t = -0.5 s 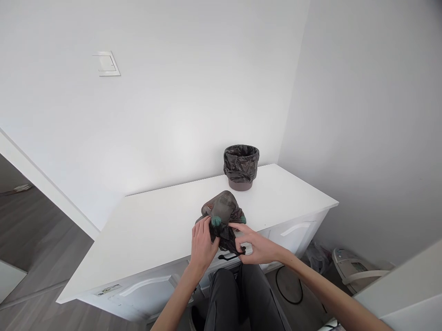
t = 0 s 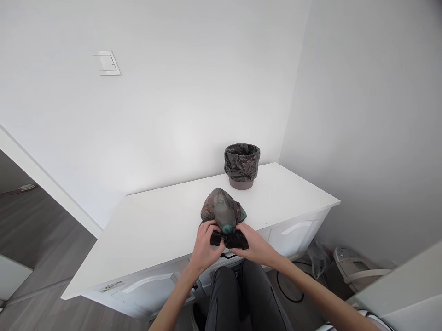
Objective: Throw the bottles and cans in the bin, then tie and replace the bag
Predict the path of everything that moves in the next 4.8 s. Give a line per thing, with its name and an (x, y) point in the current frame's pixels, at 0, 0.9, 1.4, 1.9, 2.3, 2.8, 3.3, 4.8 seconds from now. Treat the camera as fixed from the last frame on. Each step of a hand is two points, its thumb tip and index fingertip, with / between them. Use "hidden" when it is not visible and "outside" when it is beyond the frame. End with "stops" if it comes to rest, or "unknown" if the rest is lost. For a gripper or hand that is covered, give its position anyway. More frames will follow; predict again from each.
clear bottle with teal cap: hidden hidden hidden hidden hidden hidden (225, 221) (126, 216)
clear bottle with teal cap: hidden hidden hidden hidden hidden hidden (242, 213) (237, 225)
left hand: (219, 238)/(220, 233) (222, 242)/(216, 219) (208, 242)/(210, 239) (224, 236)/(229, 234) (213, 232)/(220, 224) (220, 216)/(226, 207) (218, 218)/(215, 205) (141, 218)/(114, 216)
right hand: (235, 249)/(233, 236) (239, 234)/(241, 236) (270, 209)/(268, 211) (248, 233)/(248, 222) (232, 246)/(223, 242) (240, 217)/(233, 207) (242, 215)/(244, 206) (249, 232)/(245, 216)

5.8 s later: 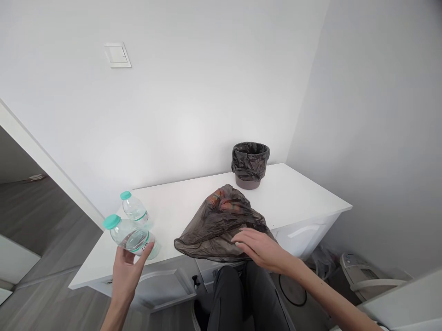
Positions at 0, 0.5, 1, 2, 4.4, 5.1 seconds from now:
loose black plastic bag: (221, 223) (223, 222) (228, 222) (226, 210) (237, 225) (243, 220)
clear bottle with teal cap: (129, 235) (124, 225) (127, 219) (130, 215) stops
orange soda can: hidden hidden (240, 206) (238, 220) (129, 244) (129, 244)
orange soda can: hidden hidden hidden hidden (254, 250) (233, 257)
left hand: (153, 243)/(138, 232) (144, 231)/(123, 231) (147, 224)/(122, 225) (238, 239)/(232, 220) (221, 268)/(224, 249) (241, 282)/(215, 235)
right hand: (241, 247)/(231, 242) (241, 224)/(230, 217) (239, 208)/(238, 202) (244, 222)/(248, 207) (250, 237)/(248, 236) (234, 270)/(224, 244)

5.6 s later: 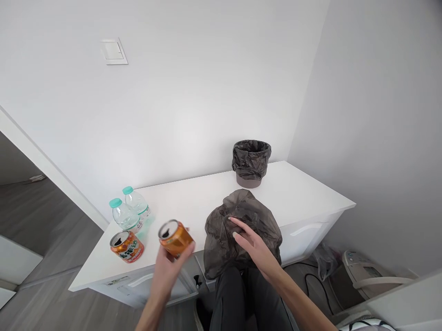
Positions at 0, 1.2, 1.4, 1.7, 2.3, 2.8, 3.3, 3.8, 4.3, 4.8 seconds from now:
loose black plastic bag: (242, 230) (240, 230) (237, 234) (234, 246) (233, 244) (221, 234) (222, 236) (220, 228) (217, 217) (224, 225)
orange soda can: (176, 239) (164, 219) (156, 217) stops
left hand: (195, 248)/(184, 232) (182, 228)/(179, 224) (179, 226)/(174, 222) (192, 229)/(190, 226) (200, 235)/(200, 233) (225, 226)/(227, 217) (199, 271)/(214, 245) (199, 246)/(206, 242) (217, 226)/(228, 212) (216, 222)/(217, 208)
right hand: (233, 237)/(228, 220) (240, 253)/(234, 237) (239, 269)/(232, 249) outside/(230, 305) (238, 222)/(233, 214) (240, 221)/(242, 215) (262, 247)/(248, 222) (261, 228)/(252, 225) (247, 212)/(252, 216) (251, 236)/(254, 242)

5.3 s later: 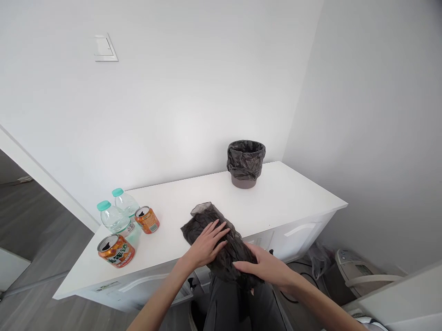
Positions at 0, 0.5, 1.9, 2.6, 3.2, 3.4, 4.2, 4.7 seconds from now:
loose black plastic bag: (220, 241) (203, 239) (200, 229) (201, 232) (229, 212) (253, 204) (260, 204) (260, 204)
left hand: (223, 242)/(231, 229) (200, 254)/(208, 243) (207, 235)/(210, 222) (199, 238)/(200, 222) (183, 229)/(183, 223) (184, 229)/(184, 224) (194, 228)/(191, 218) (193, 229)/(191, 218)
right hand: (238, 264)/(232, 255) (209, 217)/(207, 218) (207, 223)/(201, 215) (203, 234)/(202, 220) (222, 225)/(223, 213) (249, 214)/(246, 205) (225, 225)/(221, 212) (225, 222)/(223, 211)

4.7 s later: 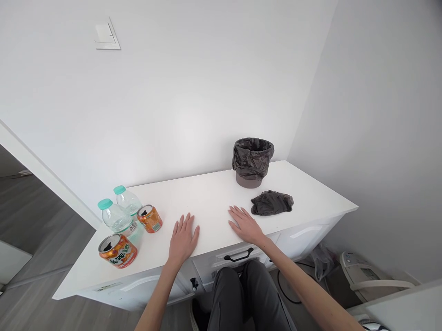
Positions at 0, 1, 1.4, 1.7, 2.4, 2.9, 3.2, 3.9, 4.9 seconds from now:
small bin with black liner: (252, 162) (252, 162) (252, 162) (252, 162) (244, 170) (218, 194) stops
clear bottle with teal cap: (129, 201) (129, 201) (129, 201) (129, 201) (129, 201) (129, 201) (129, 201) (129, 201) (209, 154)
left hand: (198, 228)/(195, 217) (197, 228)/(195, 217) (197, 229)/(195, 217) (196, 229)/(194, 218) (195, 230)/(193, 219) (196, 229)/(193, 218) (196, 228)/(194, 217) (136, 190)/(127, 178) (211, 140)/(206, 134)
right hand: (231, 222)/(228, 211) (230, 222)/(227, 211) (230, 221)/(225, 209) (243, 175)/(241, 158) (249, 170)/(246, 158) (236, 195)/(229, 185) (255, 194)/(254, 182) (250, 214)/(248, 216) (251, 211)/(248, 214)

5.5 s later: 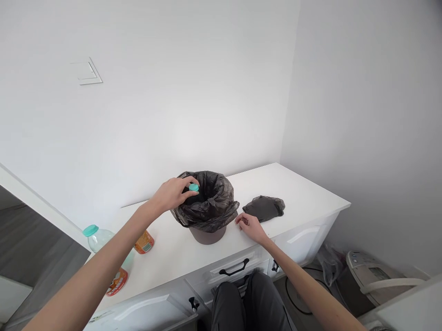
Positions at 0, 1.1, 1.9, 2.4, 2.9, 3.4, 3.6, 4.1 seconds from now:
clear bottle with teal cap: (195, 191) (190, 201) hidden hidden hidden hidden hidden hidden
clear bottle with teal cap: (104, 242) (104, 242) (104, 242) (103, 249) (167, 181) (199, 196) (207, 200) (207, 200)
orange soda can: (144, 243) (144, 243) (144, 243) (144, 243) (144, 243) (144, 243) (144, 243) (143, 234)
left hand: (198, 190)/(198, 186) (176, 179)/(176, 175) (157, 185)/(151, 184) (104, 231)/(99, 230) (156, 170)/(152, 164) (209, 194)/(215, 189) (159, 183)/(166, 178) (140, 237)/(145, 222)

